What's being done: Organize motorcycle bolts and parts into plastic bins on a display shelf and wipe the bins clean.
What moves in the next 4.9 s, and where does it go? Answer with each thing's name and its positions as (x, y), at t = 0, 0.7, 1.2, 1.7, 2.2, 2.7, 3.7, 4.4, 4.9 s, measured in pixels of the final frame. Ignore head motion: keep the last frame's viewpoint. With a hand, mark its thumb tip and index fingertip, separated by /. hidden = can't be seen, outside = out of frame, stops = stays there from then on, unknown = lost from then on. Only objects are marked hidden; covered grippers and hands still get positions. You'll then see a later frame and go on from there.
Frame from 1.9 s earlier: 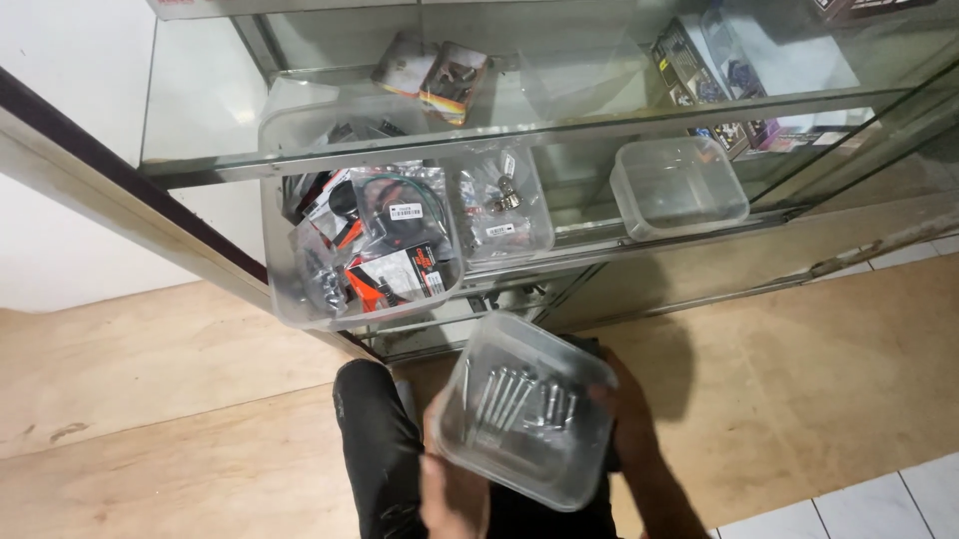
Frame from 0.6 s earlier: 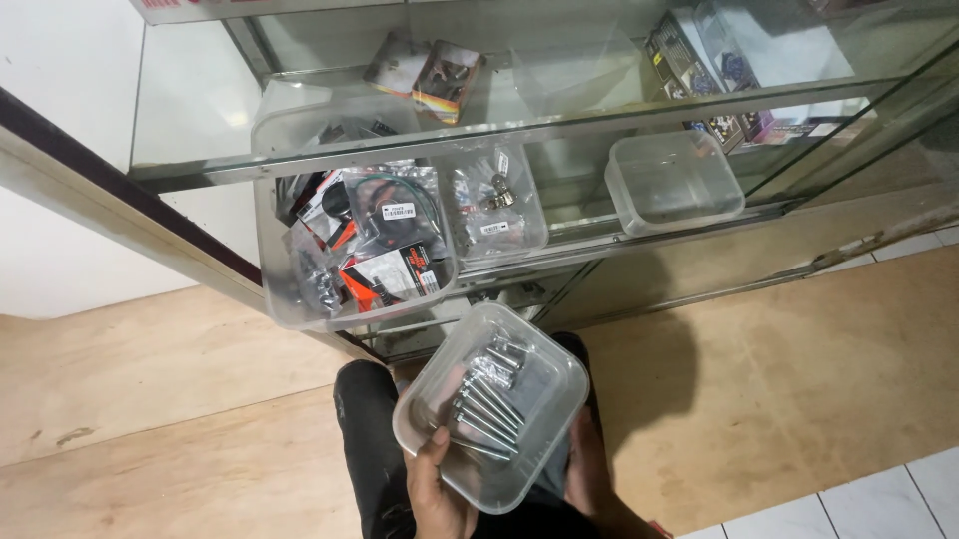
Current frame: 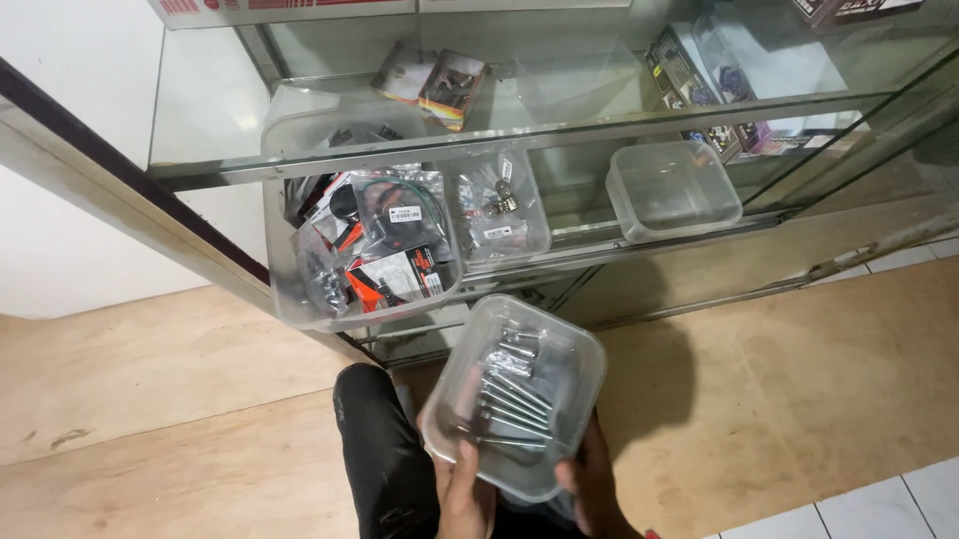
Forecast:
clear plastic bin with long bolts: (514, 395) (608, 304) (592, 264) (580, 225) (567, 191) stops
clear plastic bin, mostly empty: (671, 190) (671, 190) (671, 190) (671, 190) (671, 190) (671, 190) (671, 190) (680, 168) (700, 192)
gray cloth with black trim: (551, 434) (650, 385) (628, 339) (608, 328) (584, 280) (582, 277) (573, 266) (673, 243) (678, 294)
small clear bin with bagged parts: (496, 207) (496, 207) (496, 207) (496, 207) (487, 193) (482, 187) (481, 201) stops
left hand: (468, 438)/(447, 387) (576, 365)/(551, 335) (563, 320)/(540, 305) (553, 283)/(532, 280) (478, 273)/(493, 217) (487, 236)/(484, 239) (466, 372)/(448, 345) (435, 408)/(417, 377) (444, 410)/(429, 388)
right hand: (567, 456)/(564, 399) (659, 318)/(634, 291) (655, 271)/(613, 272) (617, 286)/(606, 284) (599, 231)/(601, 263) (596, 229)/(591, 248) (563, 246)/(578, 221) (686, 211)/(701, 192) (694, 262)/(718, 240)

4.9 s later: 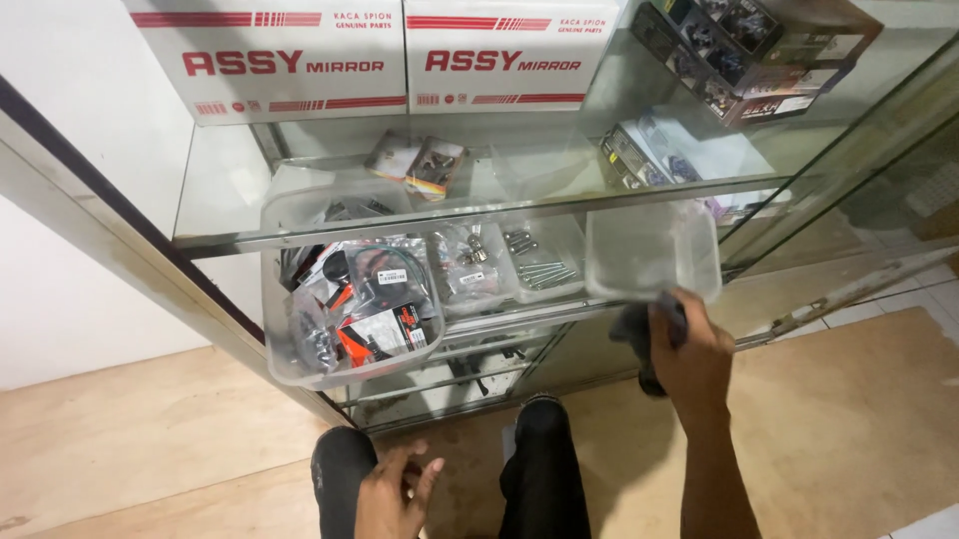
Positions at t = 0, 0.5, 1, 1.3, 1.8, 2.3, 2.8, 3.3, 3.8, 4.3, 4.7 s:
clear plastic bin, mostly empty: (652, 252) (468, 428) (470, 464) (497, 471) (445, 418) (442, 444) (439, 449) (445, 438) (468, 443) (457, 451) (451, 446)
gray cloth with black trim: (644, 338) (539, 488) (576, 421) (526, 453) (563, 387) (526, 426) (493, 453) (489, 463) (500, 434) (483, 414) (484, 432)
left hand: (438, 463)/(422, 442) (423, 466)/(397, 400) (398, 485)/(404, 415) (419, 483)/(430, 418) (414, 463)/(384, 404) (426, 492)/(406, 435) (418, 508)/(395, 463) (414, 476)/(404, 429) (412, 463)/(424, 435) (425, 478)/(422, 434) (417, 486)/(411, 434)
right hand: (654, 309)/(671, 290) (539, 481)/(539, 437) (613, 456)/(593, 430) (598, 496)/(594, 466) (552, 418)/(568, 387) (486, 470)/(483, 455) (475, 516)/(451, 485) (466, 521)/(434, 491) (450, 483)/(414, 448) (488, 442)/(480, 381) (487, 450)/(492, 442)

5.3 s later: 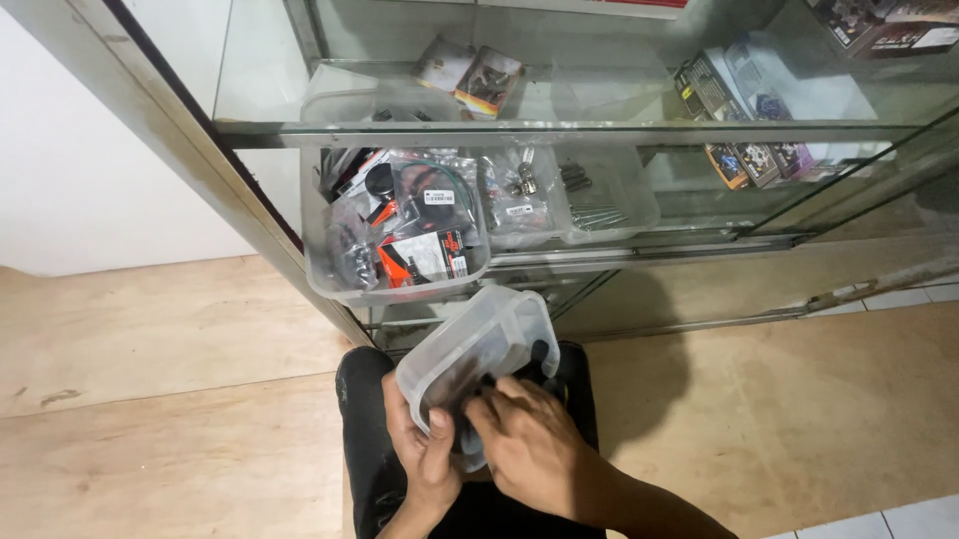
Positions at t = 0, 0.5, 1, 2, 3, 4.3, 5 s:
clear plastic bin, mostly empty: (477, 376) (478, 373) (496, 384) (476, 375) (527, 376) (483, 359) (509, 435)
gray cloth with black trim: (517, 386) (507, 394) (585, 349) (487, 364) (523, 362) (505, 403) (557, 360)
left hand: (439, 409)/(426, 363) (423, 398)/(423, 345) (417, 378)/(442, 341) (434, 398)/(439, 367) (471, 406)/(458, 351) (445, 389)/(405, 355) (478, 398)/(427, 364)
right hand: (494, 443)/(479, 414) (531, 417)/(520, 376) (599, 376)/(601, 339) (542, 387)/(518, 374) (562, 410)/(544, 350) (563, 387)/(534, 362) (587, 402)/(563, 360)

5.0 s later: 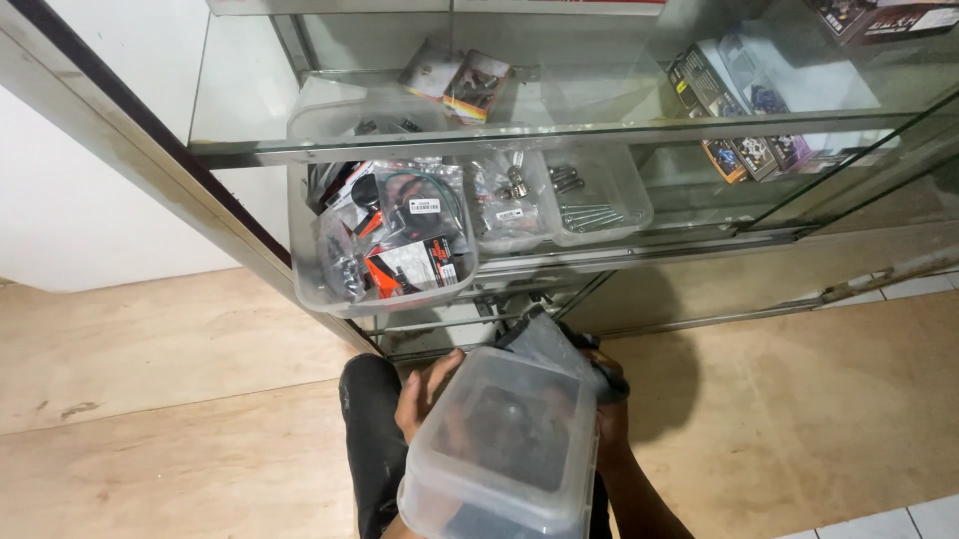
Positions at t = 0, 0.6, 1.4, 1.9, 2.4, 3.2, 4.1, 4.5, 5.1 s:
clear plastic bin, mostly empty: (502, 446) (479, 389) (693, 257) (732, 190) (728, 194) (700, 203) stops
gray cloth with black trim: (554, 367) (524, 372) (603, 424) (613, 442) (616, 437) (531, 389) (480, 333) (464, 85) (451, 91)
left hand: (470, 410)/(416, 377) (406, 380)/(416, 340) (631, 274)/(591, 237) (685, 191)/(670, 182) (682, 199)/(655, 160) (495, 398)/(491, 339) (440, 347)/(420, 303) (393, 78)/outside (387, 66)/(358, 17)
right hand: (585, 410)/(562, 367) (560, 432)/(543, 345) (684, 423)/(638, 390) (676, 446)/(655, 422) (664, 445)/(653, 414) (548, 349)/(538, 341) (564, 337)/(539, 298) (521, 56)/(559, 4) (520, 63)/(554, 21)

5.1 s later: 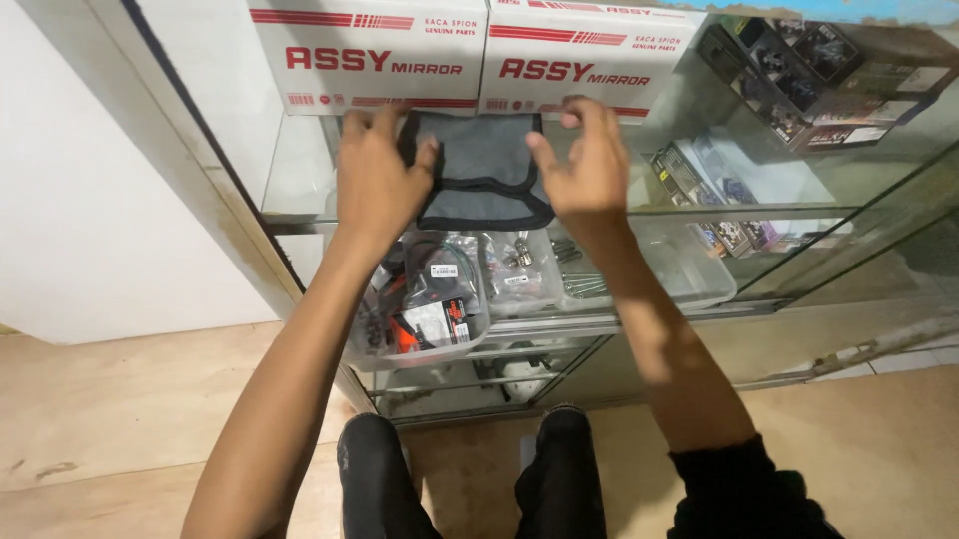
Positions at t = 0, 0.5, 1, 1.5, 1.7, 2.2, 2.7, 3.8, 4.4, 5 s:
clear plastic bin with long bolts: (578, 269) (578, 269) (578, 269) (578, 269) (578, 269) (578, 269) (578, 269) (603, 260) stops
small shiny metal fitting: hidden hidden (560, 243) (652, 269) stops
small shiny metal fitting: hidden hidden hidden hidden hidden hidden (537, 249) (661, 273) stops
left hand: (429, 148)/(409, 112) (420, 437)/(410, 423) (426, 473)/(399, 453) (427, 471)/(400, 455) (424, 473)/(397, 456) (425, 479)/(399, 455) (423, 482)/(402, 458) (600, 311)/(609, 280) (591, 320)/(599, 310) (593, 320)/(603, 283)
right hand: (535, 150)/(563, 120) (539, 267)/(515, 248) (562, 249)/(565, 239) (657, 268)/(663, 257) (650, 279)/(657, 270) (537, 259)/(535, 246) (537, 244)/(541, 241) (664, 311)/(672, 291) (671, 303)/(666, 296) (657, 309)/(662, 288)

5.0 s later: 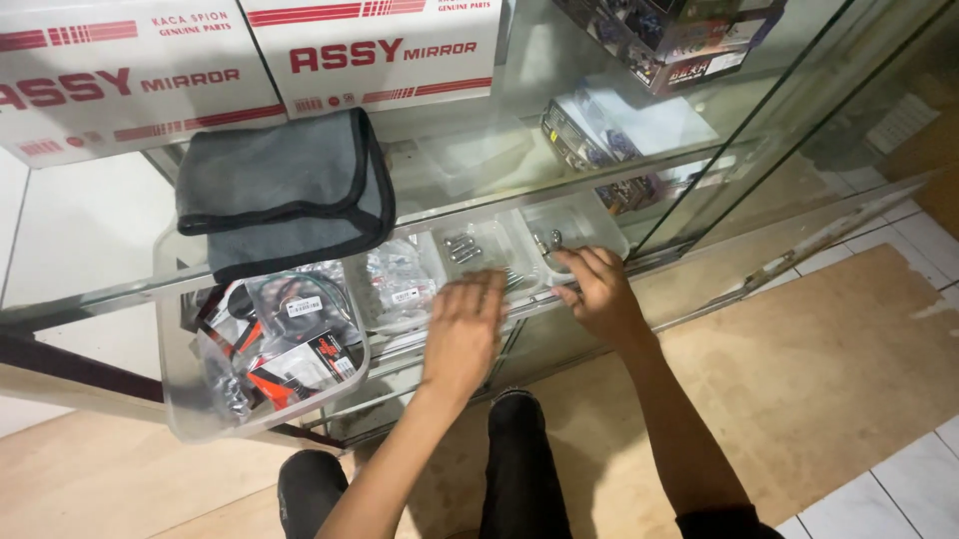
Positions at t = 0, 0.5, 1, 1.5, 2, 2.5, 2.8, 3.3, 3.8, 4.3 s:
small clear bin with bagged parts: (402, 279) (401, 277) (404, 275) (404, 276) (395, 298) stops
left hand: (486, 315)/(489, 273) (411, 333)/(419, 325) (412, 342)/(423, 327) (412, 344)/(423, 323) (433, 396)/(428, 360) (326, 513)/(316, 492) (326, 510)/(319, 498) (344, 502)/(339, 484) (345, 503)/(339, 487) (351, 506)/(340, 487)
right hand: (554, 286)/(555, 263) (538, 302)/(512, 287) (536, 304)/(520, 289) (577, 281)/(572, 271) (569, 293)/(564, 266) (405, 314)/(380, 260) (401, 289)/(388, 254) (399, 274)/(398, 254) (363, 253)/(365, 247) (379, 265)/(380, 243)

